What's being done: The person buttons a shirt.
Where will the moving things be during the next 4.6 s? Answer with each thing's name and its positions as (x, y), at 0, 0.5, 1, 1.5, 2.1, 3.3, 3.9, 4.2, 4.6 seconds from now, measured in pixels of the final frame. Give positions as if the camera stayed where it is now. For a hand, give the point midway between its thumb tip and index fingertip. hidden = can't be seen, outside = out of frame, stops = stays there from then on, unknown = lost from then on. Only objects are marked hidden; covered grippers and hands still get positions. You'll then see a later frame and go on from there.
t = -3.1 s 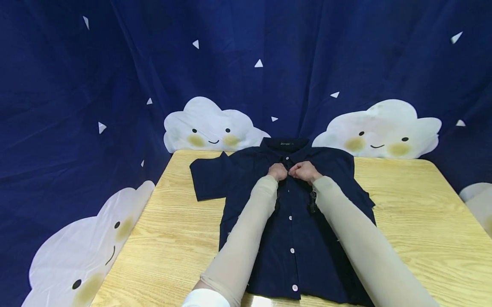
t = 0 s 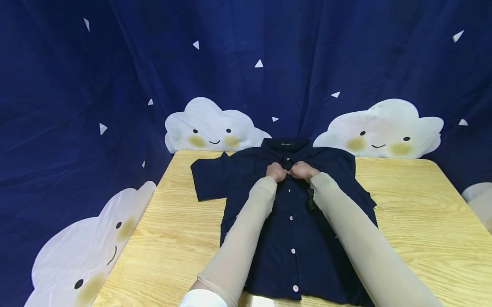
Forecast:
left hand: (287, 174) (286, 174) (285, 175) (288, 187) (291, 193) stops
right hand: (293, 175) (292, 175) (296, 174) (293, 184) (296, 191) stops

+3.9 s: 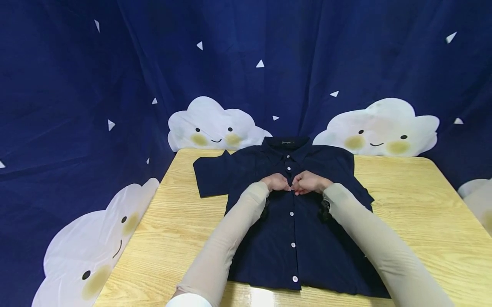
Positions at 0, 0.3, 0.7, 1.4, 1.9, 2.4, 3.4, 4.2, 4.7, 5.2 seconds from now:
left hand: (291, 189) (291, 188) (291, 189) (291, 188) (290, 188) (290, 190) (288, 198) (286, 202) (284, 207) (297, 215)
right hand: (295, 190) (296, 188) (295, 189) (294, 192) (295, 192) (295, 191) (296, 196) (292, 208) (299, 209) (305, 214)

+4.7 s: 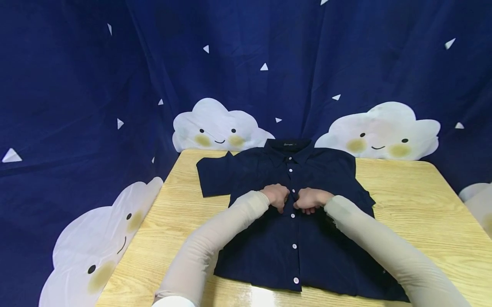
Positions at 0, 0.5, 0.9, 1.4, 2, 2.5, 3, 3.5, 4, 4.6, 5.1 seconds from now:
left hand: (286, 207) (298, 215) (296, 218) (293, 218) (294, 217) (296, 217) (295, 215) (295, 216) (295, 215) (295, 212) (293, 211)
right hand: (300, 209) (306, 214) (305, 215) (309, 214) (307, 217) (302, 216) (300, 218) (299, 217) (300, 216) (298, 219) (297, 220)

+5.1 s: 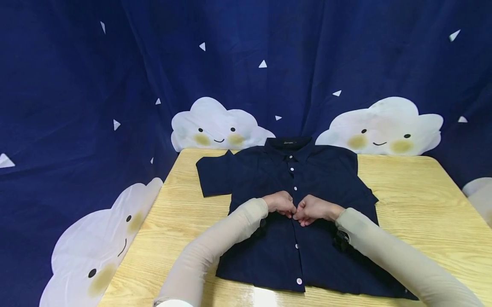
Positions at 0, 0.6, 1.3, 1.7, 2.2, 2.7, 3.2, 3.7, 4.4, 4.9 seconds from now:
left hand: (294, 211) (294, 212) (293, 217) (288, 223) (290, 229) (294, 241) (297, 248) stops
right hand: (299, 219) (300, 218) (300, 219) (302, 223) (299, 236) (304, 241) (307, 247) (309, 250) (304, 248) (304, 249)

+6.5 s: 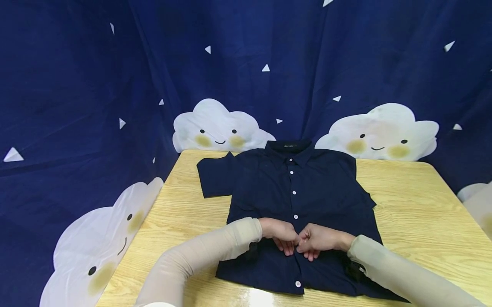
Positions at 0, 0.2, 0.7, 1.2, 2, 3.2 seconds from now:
left hand: (297, 248) (297, 248) (296, 249) (295, 250) (293, 252) (294, 275)
right hand: (302, 253) (302, 253) (302, 253) (303, 252) (305, 254) (308, 276)

